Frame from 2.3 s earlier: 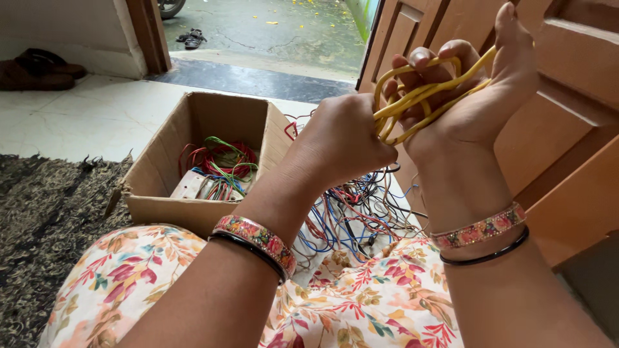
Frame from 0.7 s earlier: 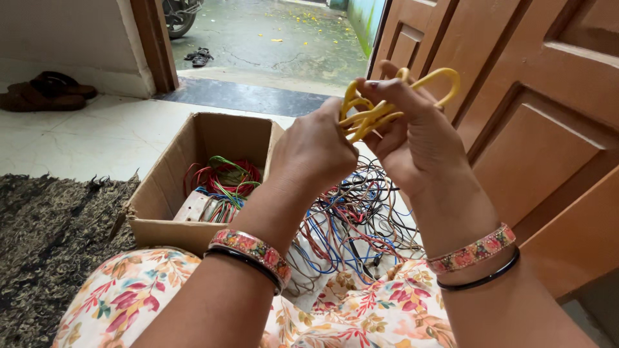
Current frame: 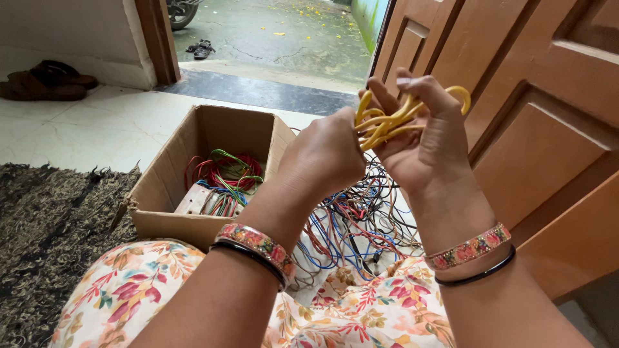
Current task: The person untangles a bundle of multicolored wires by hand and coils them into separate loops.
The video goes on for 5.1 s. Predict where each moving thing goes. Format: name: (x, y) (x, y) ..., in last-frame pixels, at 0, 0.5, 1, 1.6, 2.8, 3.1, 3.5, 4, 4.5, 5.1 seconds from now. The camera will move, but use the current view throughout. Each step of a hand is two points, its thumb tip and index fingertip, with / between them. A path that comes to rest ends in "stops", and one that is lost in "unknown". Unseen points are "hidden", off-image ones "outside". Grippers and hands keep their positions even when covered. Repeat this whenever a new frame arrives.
yellow wire coil: (389, 122) (386, 140) (380, 132) (261, 122) (251, 166) stops
thick red wire: (298, 146) (298, 146) (298, 146) (298, 146) (316, 161) (305, 155) (300, 139) (300, 139) (347, 169) (357, 162)
tangle of multicolored wires: (356, 215) (356, 215) (356, 215) (356, 215) (349, 177) (349, 183) (355, 186) (357, 176) (363, 190) (366, 183)
left hand: (350, 148)/(347, 135) (353, 166)/(361, 150) (361, 170)/(358, 155) (300, 121)/(290, 127) (331, 175)/(323, 167) (333, 175)/(322, 163) (328, 151)/(328, 140) (336, 170)/(329, 161) (342, 175)/(334, 168) (357, 176)/(354, 172)
right hand: (406, 86)/(396, 76) (417, 111)/(407, 111) (407, 97)/(384, 101) (396, 112)/(379, 117) (338, 190)/(338, 167) (343, 181)/(341, 185) (316, 217)/(316, 221) (364, 193)/(380, 161) (374, 178)/(371, 178) (371, 172)/(367, 174)

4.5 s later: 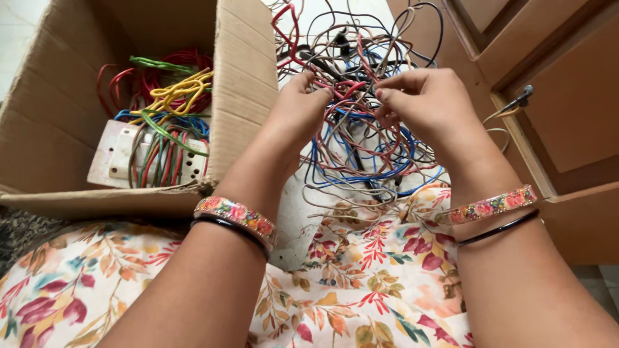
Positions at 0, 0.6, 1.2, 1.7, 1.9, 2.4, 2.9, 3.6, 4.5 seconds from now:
thick red wire: (334, 89) (352, 76) (405, 30) (393, 91) (408, 89) (442, 111) (426, 74) (487, 89) (344, 96)
tangle of multicolored wires: (363, 116) (368, 107) (374, 124) (375, 171) (383, 188) (388, 197) (390, 197) (416, 243) (400, 259)
left hand: (328, 91)/(314, 75) (352, 91)/(346, 83) outside outside/(349, 24) (326, 8)/(340, 35) (376, 52)/(367, 47) (341, 123)/(317, 88) (433, 71)/outside outside
right hand: (382, 94)/(376, 92) (377, 85)/(369, 87) (331, 142)/(339, 98) (372, 134)/(345, 136) (472, 67)/(400, 97) (466, 84)/(441, 84) (460, 83)/(438, 95) (408, 101)/(390, 108) (505, 55)/(507, 1)

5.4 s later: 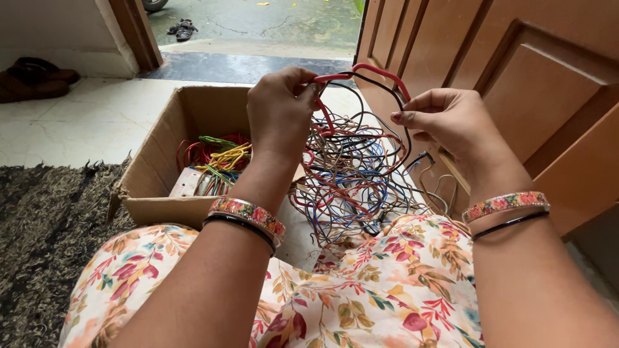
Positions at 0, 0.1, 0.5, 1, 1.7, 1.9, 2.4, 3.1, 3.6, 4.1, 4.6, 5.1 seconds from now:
thick red wire: (324, 108) (323, 107) (341, 130) (323, 104) (341, 115) (351, 88) (354, 76) (361, 80) (360, 128) (322, 99) (322, 99) (304, 97)
tangle of multicolored wires: (353, 174) (352, 173) (352, 178) (350, 177) (350, 178) (354, 172) (365, 169) (368, 174) (354, 177) (359, 190) (361, 182) (350, 177)
left hand: (315, 82)/(317, 76) (314, 81)/(316, 75) (341, 115)/(348, 107) (322, 82)/(327, 74) (328, 83)/(332, 62) (317, 79)/(318, 71) (361, 140)/(327, 111) (357, 116)/(359, 106) (335, 104)/(343, 113) (411, 113)/(419, 104) (345, 96)/(358, 114) (273, 71)/(282, 77)
right hand: (400, 115)/(402, 113) (406, 112)/(406, 111) (426, 82)/(431, 81) (418, 117)/(418, 111) (377, 93)/(373, 98) (398, 74)/(397, 84) (408, 70)/(406, 75) (423, 74)/(418, 79) (398, 135)/(394, 138) (389, 104)/(377, 107) (385, 108)/(368, 97) (432, 131)/(424, 131)

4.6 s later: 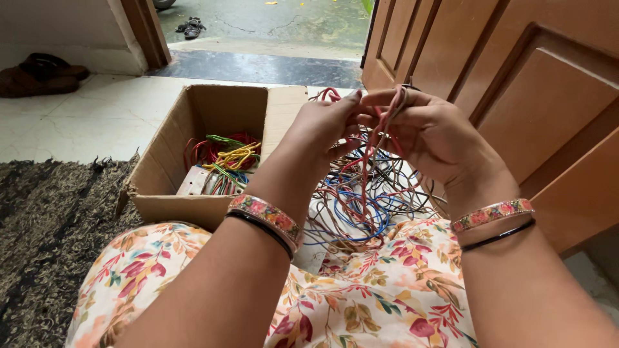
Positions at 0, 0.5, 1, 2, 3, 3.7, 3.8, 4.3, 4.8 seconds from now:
thick red wire: (329, 95) (313, 97) (355, 82) (357, 82) (336, 86) (351, 97) (355, 102) (353, 108) (327, 84)
tangle of multicolored wires: (368, 184) (356, 178) (356, 177) (363, 181) (351, 181) (354, 187) (355, 187) (364, 184) (369, 182)
left hand: (354, 96)/(367, 114) (282, 69)/(291, 76) (322, 64)/(333, 82) (308, 56)/(327, 69) (294, 71)/(306, 80) (316, 71)/(323, 84) (319, 83)/(312, 97) (295, 72)/(295, 75) (245, 37)/(251, 41)
right hand: (395, 109)/(377, 98) (440, 133)/(432, 133) (403, 103)/(406, 86) (411, 95)/(431, 69) (353, 144)/(386, 117) (377, 136)/(387, 116) (377, 135)/(383, 123) (401, 120)/(395, 125) (450, 120)/(446, 126)

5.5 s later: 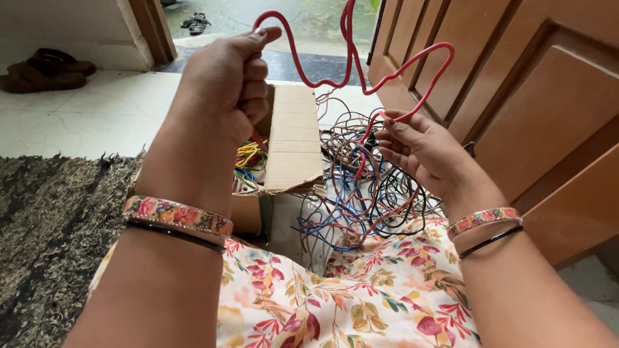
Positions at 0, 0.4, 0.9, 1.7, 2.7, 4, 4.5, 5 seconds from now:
thick red wire: (353, 58) (360, 87) (390, 66) (395, 42) (336, 29) (343, 46) (351, 47) (307, 65)
left hand: (255, 36)/(275, 37) (291, 75)/(306, 79) (317, 67)/(323, 74) (294, 32)/(302, 32) outside outside outside (260, 25)/(271, 34)
right hand: (396, 122)/(386, 116) (400, 138)/(396, 136) (411, 129)/(412, 126) (440, 95)/(435, 90) (420, 48)/(402, 65) (382, 14)/(375, 13) (327, 68)/(335, 67) (307, 117)/(286, 68)

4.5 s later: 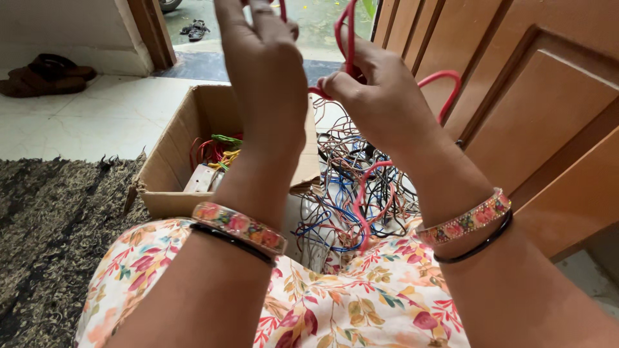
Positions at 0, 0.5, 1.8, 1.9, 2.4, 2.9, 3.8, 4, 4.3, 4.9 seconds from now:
thick red wire: (348, 58) (307, 74) (369, 120) (453, 136) (326, 107) (421, 125) (325, 101) (328, 95) (337, 89) (310, 79)
left hand: (260, 1)/outside (263, 37)/(273, 45) (397, 45)/(337, 1) (395, 29)/(324, 4) outside/(328, 26) (317, 0)/(329, 43) outside/(297, 22) outside/(292, 15) outside/(297, 10) outside/(251, 27)
right hand: (326, 77)/(333, 76) (308, 123)/(288, 77) (324, 134)/(326, 132) (312, 134)/(320, 132) (303, 122)/(322, 123) (318, 134)/(338, 128) (307, 128)/(323, 117) (306, 107)/(324, 96) (318, 90)/(333, 81) (359, 53)/(371, 22)

